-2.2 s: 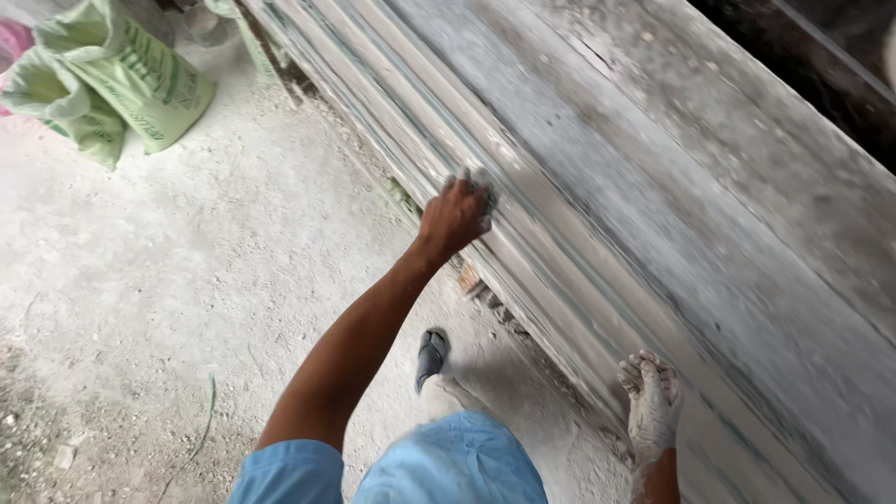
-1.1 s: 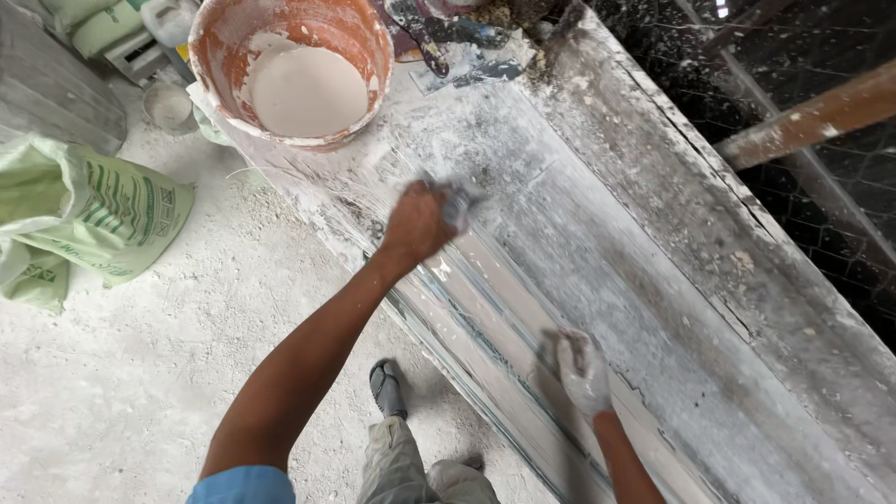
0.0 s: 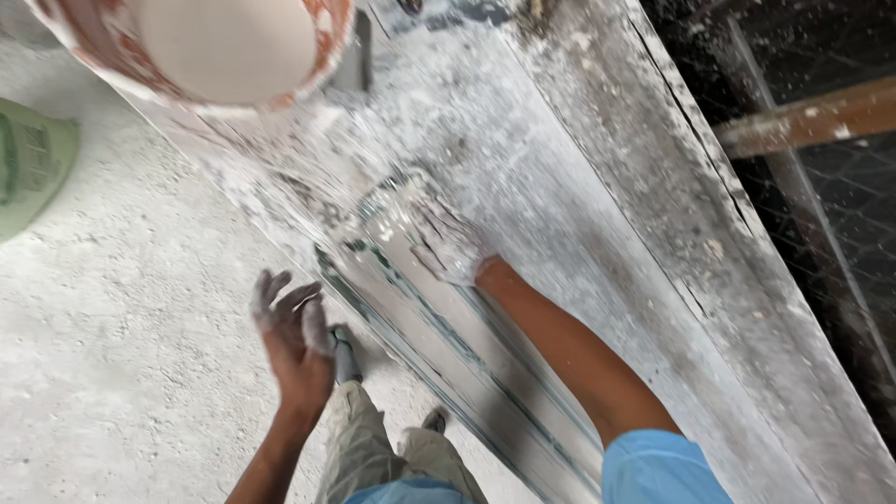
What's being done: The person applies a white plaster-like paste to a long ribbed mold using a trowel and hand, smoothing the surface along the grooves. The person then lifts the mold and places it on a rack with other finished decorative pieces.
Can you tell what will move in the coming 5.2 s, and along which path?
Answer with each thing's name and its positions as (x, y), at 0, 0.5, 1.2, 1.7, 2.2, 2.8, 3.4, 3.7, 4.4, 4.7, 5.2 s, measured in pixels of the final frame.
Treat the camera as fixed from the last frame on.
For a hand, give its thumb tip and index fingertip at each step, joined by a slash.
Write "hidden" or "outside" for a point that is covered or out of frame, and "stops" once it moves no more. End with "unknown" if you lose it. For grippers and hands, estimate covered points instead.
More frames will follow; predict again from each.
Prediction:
left hand: (313, 301)/(266, 270) outside outside outside outside outside outside outside outside outside outside
right hand: (418, 249)/(416, 206) (522, 429)/(521, 388) outside outside outside outside outside outside outside outside outside

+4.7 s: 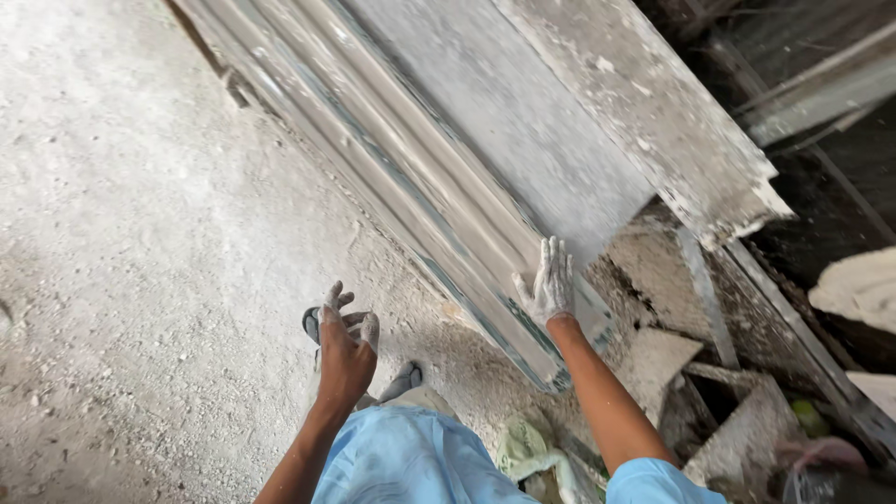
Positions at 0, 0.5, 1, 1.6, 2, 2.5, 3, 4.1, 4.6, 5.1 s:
left hand: (372, 318)/(338, 285) (265, 231)/(230, 207) outside outside outside outside outside outside outside (94, 1)/outside
right hand: (516, 277)/(548, 240) (416, 138)/(431, 89) outside outside outside outside outside outside outside (286, 22)/outside

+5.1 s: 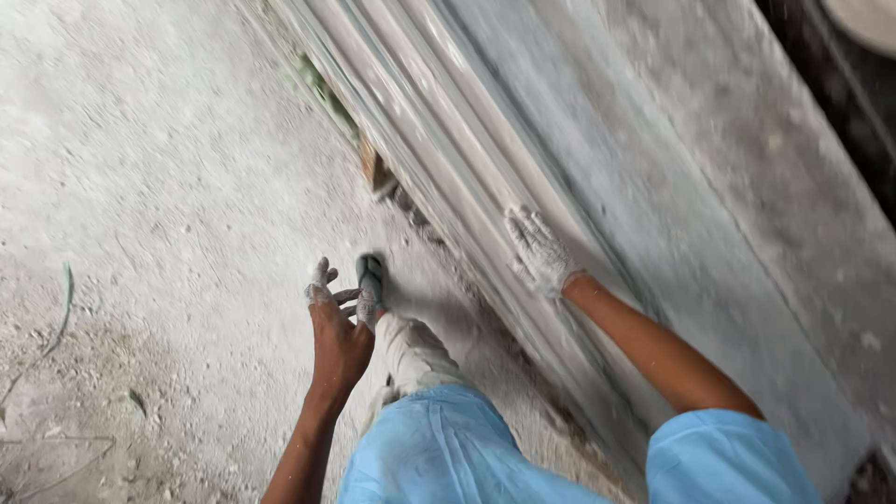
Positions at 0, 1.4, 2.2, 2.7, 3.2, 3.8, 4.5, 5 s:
left hand: (365, 301)/(322, 267) outside outside outside outside (391, 448)/(341, 419) (252, 51)/(204, 27) outside
right hand: (510, 256)/(510, 214) outside outside outside outside (496, 288)/(520, 246) outside outside

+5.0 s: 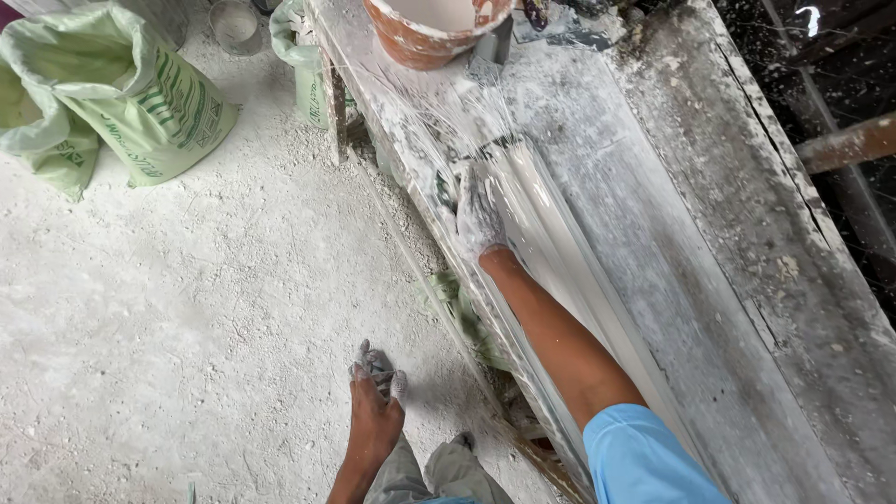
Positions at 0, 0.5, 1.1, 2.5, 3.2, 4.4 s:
left hand: (400, 376)/(365, 350) (377, 340)/(343, 312) (383, 332)/(351, 303) (418, 378)/(382, 344) outside outside
right hand: (444, 211)/(472, 170) (482, 129)/(467, 154) (450, 225)/(450, 193) (473, 299)/(479, 255) outside outside

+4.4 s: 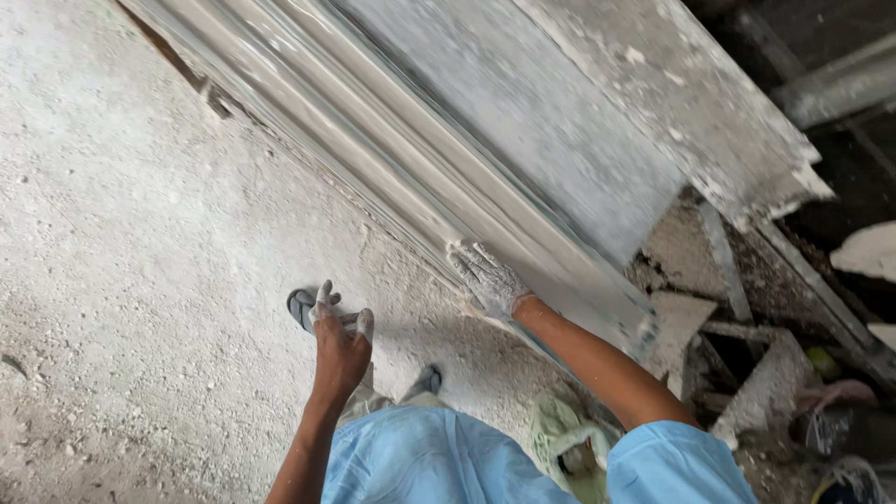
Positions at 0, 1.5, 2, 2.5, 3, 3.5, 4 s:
long ribbed mold: (385, 161) (385, 161) (385, 161) (385, 161) (385, 161) outside outside
left hand: (366, 314)/(327, 282) (442, 364)/(410, 322) (433, 359)/(400, 319) (360, 305)/(323, 284) (123, 63)/(127, 56) outside outside
right hand: (461, 287)/(451, 249) (554, 348)/(589, 320) (595, 320)/(632, 298) (557, 204)/(543, 213) (378, 55)/(373, 58) outside (270, 60)/(260, 70)

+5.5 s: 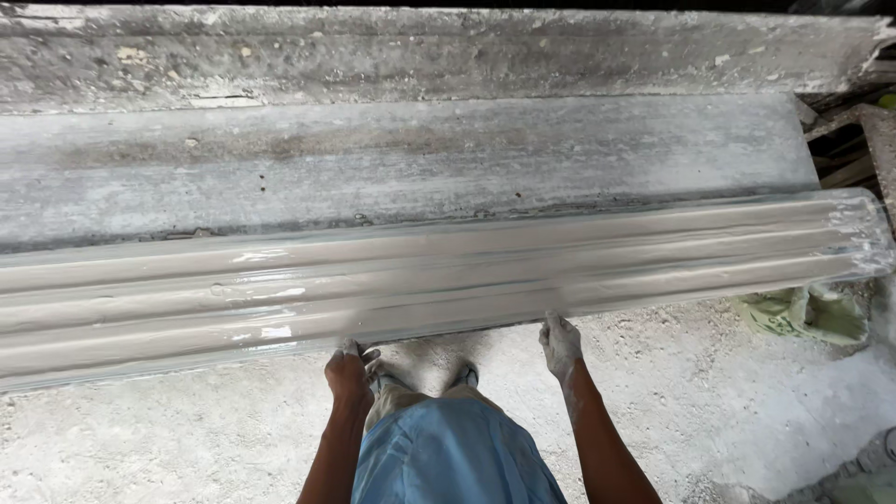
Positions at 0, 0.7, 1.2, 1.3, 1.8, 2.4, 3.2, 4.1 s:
left hand: (350, 339)/(363, 343) (346, 345)/(359, 349) (355, 349)/(368, 360) (352, 333)/(352, 343) (361, 235)/(364, 233) (376, 225)/(366, 234) stops

